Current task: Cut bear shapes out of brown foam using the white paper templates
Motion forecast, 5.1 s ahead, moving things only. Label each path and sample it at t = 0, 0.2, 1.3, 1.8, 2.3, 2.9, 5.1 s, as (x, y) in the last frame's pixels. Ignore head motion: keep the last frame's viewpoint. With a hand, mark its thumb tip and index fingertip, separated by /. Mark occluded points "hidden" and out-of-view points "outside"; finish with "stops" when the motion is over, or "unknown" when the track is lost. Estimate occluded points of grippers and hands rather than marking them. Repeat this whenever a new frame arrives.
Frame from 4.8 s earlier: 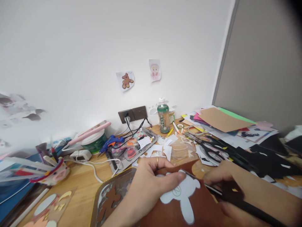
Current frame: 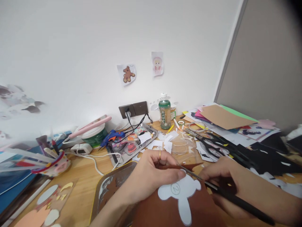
brown foam sheet: (170, 211) (165, 212) (157, 213) (164, 159) (169, 119) (156, 124) (166, 123)
white paper bear template: (181, 191) (178, 193) (175, 197) (183, 157) (189, 122) (188, 124) (192, 126)
black-handled scissors: hidden (219, 191) hidden hidden (229, 163) (218, 168) hidden
left hand: (188, 174)/(181, 175) (186, 178)/(178, 178) (186, 187)/(180, 185) (167, 150)/(165, 145) unknown

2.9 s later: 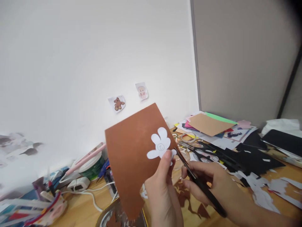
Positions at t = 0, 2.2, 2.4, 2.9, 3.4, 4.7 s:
brown foam sheet: (137, 151) (146, 148) (146, 146) (146, 147) (149, 139) (154, 136)
white paper bear template: (161, 146) (166, 147) (166, 146) (167, 147) (167, 145) (169, 144)
black-handled scissors: (196, 178) hidden (203, 175) (203, 176) (205, 174) (201, 170)
left hand: (169, 150)/(166, 150) (175, 151)/(172, 147) (173, 151)/(165, 141) (176, 153)/(172, 145) (177, 152)/(177, 152) (175, 150)/(171, 152)

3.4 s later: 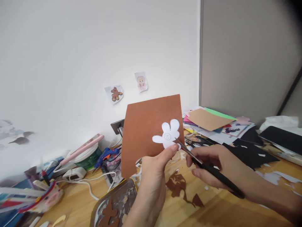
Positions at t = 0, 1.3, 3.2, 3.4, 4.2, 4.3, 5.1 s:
brown foam sheet: (149, 129) (154, 127) (175, 115) (175, 117) (176, 118) (176, 117) (172, 119)
white paper bear template: (168, 136) (170, 135) (177, 138) stops
left hand: (178, 143)/(178, 143) (177, 142)/(172, 144) (176, 151)/(174, 146) (177, 150)/(175, 147) (177, 152)/(175, 143) (178, 152)/(176, 144) (180, 151)/(178, 147)
right hand: (190, 171)/(191, 171) (189, 166)/(193, 170) (189, 180)/(185, 171) unknown

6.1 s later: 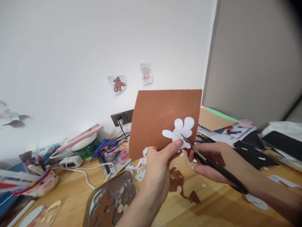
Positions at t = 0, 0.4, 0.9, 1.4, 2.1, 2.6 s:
brown foam sheet: (163, 120) (162, 120) (165, 119) (166, 119) (171, 118) hidden
black-handled scissors: (209, 162) (208, 162) (209, 161) (208, 162) (209, 159) (202, 156)
left hand: (182, 138)/(179, 138) (182, 139)/(179, 140) (185, 140)/(182, 139) (185, 141)/(183, 139) (154, 130)/(164, 134) (176, 143)/(197, 121)
right hand: (190, 169)/(195, 167) (191, 167)/(194, 167) (193, 171)/(192, 164) (193, 172)/(192, 165) (195, 157)/(197, 159) (210, 150)/(195, 142)

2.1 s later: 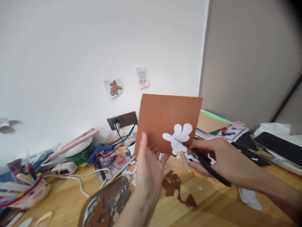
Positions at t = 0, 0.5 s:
black-handled scissors: (203, 161) (197, 158)
left hand: (149, 134)/(159, 138) (171, 147)/(189, 126)
right hand: (190, 161)/(192, 162) (205, 153)/(191, 145)

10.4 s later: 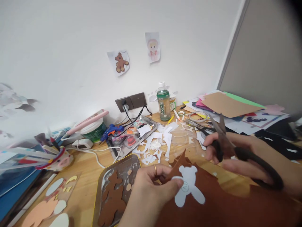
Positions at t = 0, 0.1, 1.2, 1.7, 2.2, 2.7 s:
brown foam sheet: (212, 205) (209, 204) (209, 206) (198, 200) stops
white paper bear template: (188, 185) (190, 185) (194, 181) (187, 173) (190, 177) (189, 176)
black-handled scissors: hidden (218, 163) (207, 158) (215, 178) (214, 174) (211, 175)
left hand: (186, 179)/(181, 182) (188, 179)/(183, 183) (191, 182)/(182, 174) (186, 174)/(182, 170) (190, 177)/(187, 174) (190, 176)/(186, 172)

